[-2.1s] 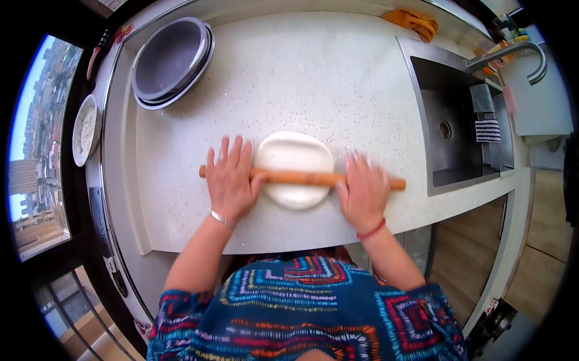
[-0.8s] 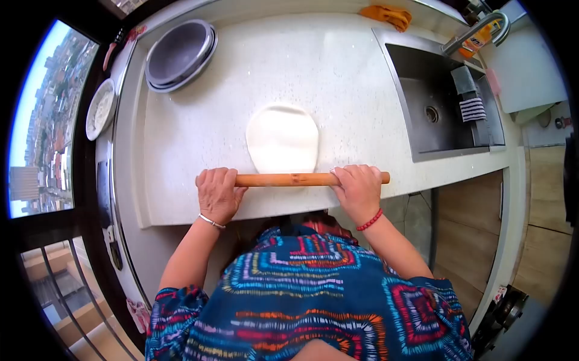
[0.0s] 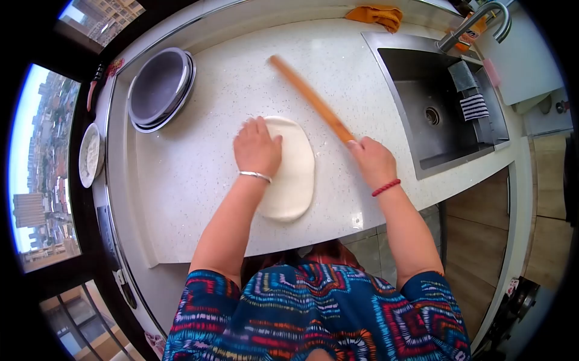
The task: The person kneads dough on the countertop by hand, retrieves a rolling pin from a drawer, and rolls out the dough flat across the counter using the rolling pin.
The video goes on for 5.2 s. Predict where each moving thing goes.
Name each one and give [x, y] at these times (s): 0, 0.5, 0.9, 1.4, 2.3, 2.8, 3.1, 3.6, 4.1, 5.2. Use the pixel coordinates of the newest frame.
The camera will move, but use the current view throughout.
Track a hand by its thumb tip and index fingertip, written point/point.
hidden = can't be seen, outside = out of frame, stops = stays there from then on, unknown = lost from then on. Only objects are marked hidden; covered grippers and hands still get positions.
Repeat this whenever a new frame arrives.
wooden rolling pin: [321, 107] [355, 118] [354, 117] [306, 150] [281, 162] [273, 115] [275, 153] [285, 198] [288, 216] [355, 108]
white dough: [283, 169] [290, 179] [291, 131] [277, 185] [275, 168] [272, 150] [272, 156] [274, 168] [275, 170] [282, 163]
left hand: [272, 134]/[252, 113] [285, 146]/[280, 139] [270, 121]/[265, 121] [242, 196]/[236, 185] [227, 154]/[211, 135] [226, 103]/[215, 95] [231, 153]/[216, 139] [242, 205]/[217, 177] [237, 225]/[222, 207] [266, 133]/[248, 118]
right hand: [345, 145]/[356, 154] [367, 136]/[369, 153] [366, 134]/[368, 150] [351, 174]/[365, 167] [325, 144]/[329, 126] [315, 80]/[320, 66] [323, 138]/[331, 109] [334, 201]/[342, 171] [339, 215]/[339, 194] [374, 134]/[374, 152]

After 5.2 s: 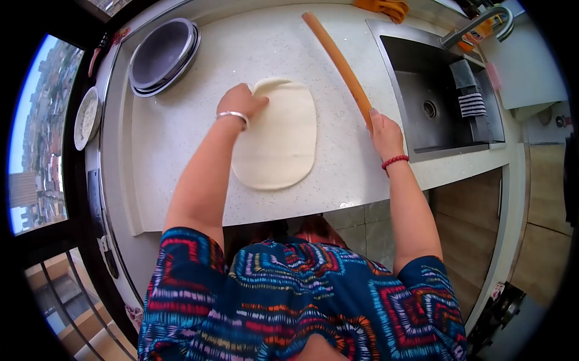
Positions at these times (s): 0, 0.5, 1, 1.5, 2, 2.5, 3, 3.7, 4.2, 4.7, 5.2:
wooden rolling pin: [353, 86] [354, 84] [342, 82] [292, 177] [284, 124] [283, 94] [285, 81] [293, 132] [287, 186] [327, 100] [330, 80]
white dough: [276, 134] [249, 126] [280, 144] [284, 157] [280, 139] [279, 132] [280, 131] [283, 131] [282, 145] [283, 140] [284, 138]
left hand: [263, 102]/[247, 87] [215, 93]/[217, 93] [264, 166]/[263, 160] [233, 194]/[224, 177] [221, 103]/[211, 94] [225, 72]/[218, 67] [236, 60]/[228, 54] [240, 120]/[220, 99] [240, 217]/[219, 181] [226, 133]/[213, 128] [253, 131]/[248, 132]
right hand: [370, 111]/[369, 131] [374, 105]/[369, 128] [366, 115]/[369, 131] [347, 182]/[353, 165] [341, 96]/[344, 95] [329, 55]/[333, 55] [325, 46]/[331, 38] [338, 123]/[354, 98] [350, 207]/[348, 192] [355, 153]/[360, 145] [354, 121]/[358, 118]

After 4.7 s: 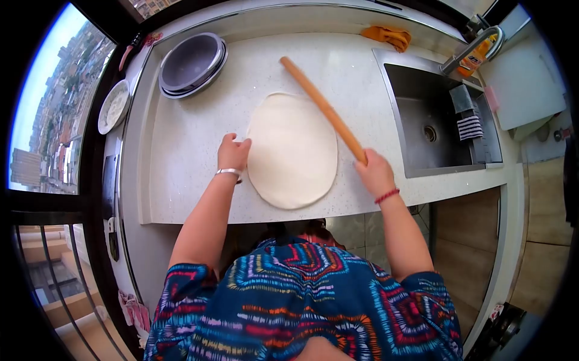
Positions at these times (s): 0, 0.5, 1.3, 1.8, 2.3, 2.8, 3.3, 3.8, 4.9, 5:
wooden rolling pin: [334, 119] [336, 104] [337, 98] [334, 94] [329, 90] [277, 141] stops
white dough: [292, 151] [294, 149] [256, 99] [275, 140] [262, 144] [257, 146] [240, 156] [237, 162] [258, 144] [260, 143]
left hand: [243, 140]/[231, 135] [267, 140]/[262, 141] [292, 136]/[284, 125] [271, 142]/[253, 144] [220, 176]/[224, 172] [221, 172]/[234, 171] [201, 162]/[230, 161] [208, 161]/[236, 160] [250, 167]/[268, 174] [256, 168]/[270, 178]
right hand: [355, 165]/[361, 159] [356, 138]/[360, 136] [358, 133]/[361, 134] [355, 133]/[360, 133] [355, 137]/[359, 134] [312, 166]/[309, 151] [112, 111]/[112, 108] [113, 118]/[115, 112] [272, 107]/[259, 105] [265, 125]/[253, 122]

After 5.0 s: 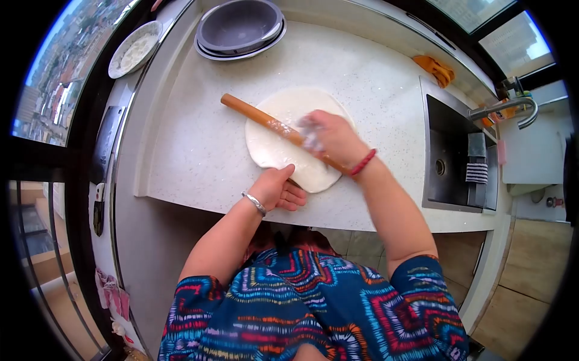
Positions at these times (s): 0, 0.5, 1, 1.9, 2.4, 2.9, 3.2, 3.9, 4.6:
wooden rolling pin: [301, 140] [303, 136] [286, 177] [311, 118] [312, 138] [322, 95] [321, 98] [305, 194] [305, 117]
white dough: [301, 138] [311, 119] [307, 137] [310, 103] [318, 122] [329, 85] [331, 86] [321, 164] [307, 112]
stack of gray bowls: [240, 29] [240, 29] [240, 29] [234, 27] [226, 28] stops
left hand: [292, 165]/[301, 178] [314, 127]/[309, 109] [296, 196]/[306, 168] [219, 38]/[230, 43] [292, 137]/[296, 115] [289, 68]/[280, 56] [294, 85]/[276, 80] [295, 205]/[285, 165] [257, 75]/[245, 72]
right hand: [323, 124]/[309, 116] [320, 149]/[325, 126] [323, 189]/[311, 175] [307, 110]/[319, 84] [323, 139]/[318, 127] [365, 97]/[372, 83] [363, 98]/[372, 86] [326, 209]/[326, 181] [346, 76]/[351, 66]

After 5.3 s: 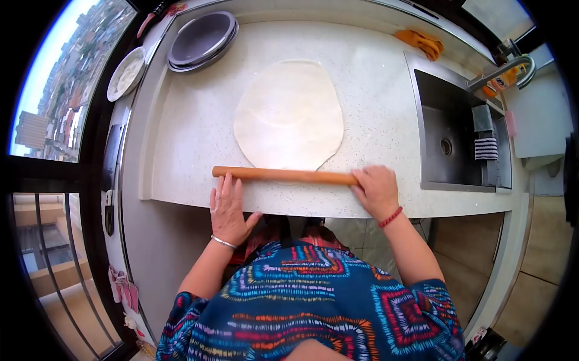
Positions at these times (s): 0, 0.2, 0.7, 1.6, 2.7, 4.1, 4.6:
wooden rolling pin: [302, 177] [291, 143] [291, 118] [270, 153] [306, 97] [281, 120] [334, 182]
white dough: [289, 117] [289, 117] [295, 102] [286, 113] [299, 88] [266, 112] [293, 141]
left hand: [252, 203]/[231, 177] [230, 159]/[239, 161] [292, 79]/[289, 89] [271, 176]/[273, 132] [287, 111]/[285, 91] [255, 160]/[222, 142] [295, 227]/[278, 203]
right hand: [354, 185]/[354, 171] [344, 173]/[345, 159] [318, 147]/[328, 124] [268, 164]/[274, 142] [303, 111]/[307, 94] [310, 79]/[311, 83] [374, 162]/[372, 152]

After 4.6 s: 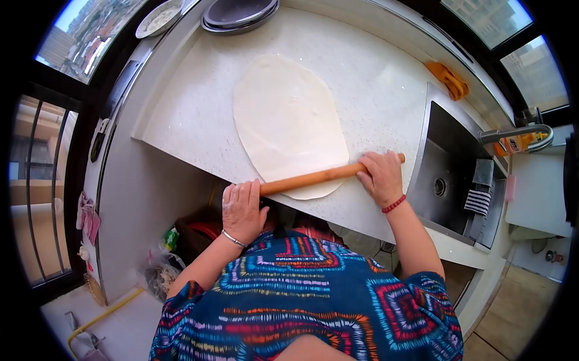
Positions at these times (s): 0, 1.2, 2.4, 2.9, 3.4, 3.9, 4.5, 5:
wooden rolling pin: [317, 178] [293, 134] [281, 153] [295, 125] [301, 95] [285, 156] [284, 95] [307, 171]
white dough: [290, 126] [293, 102] [283, 110] [287, 98] [295, 87] [279, 133] [274, 83] [286, 121]
left hand: [265, 209]/[256, 179] [294, 143]/[301, 117] [299, 182]/[304, 137] [297, 122]/[296, 93] [285, 88]/[277, 61] [251, 171]/[251, 146] [243, 115]/[223, 98] [250, 194]/[243, 170]
right hand: [361, 172]/[363, 162] [298, 142]/[308, 114] [297, 169]/[304, 143] [304, 131]/[316, 111] [309, 103]/[324, 76] [303, 172]/[300, 146] [341, 74]/[341, 77] [360, 165]/[361, 157]

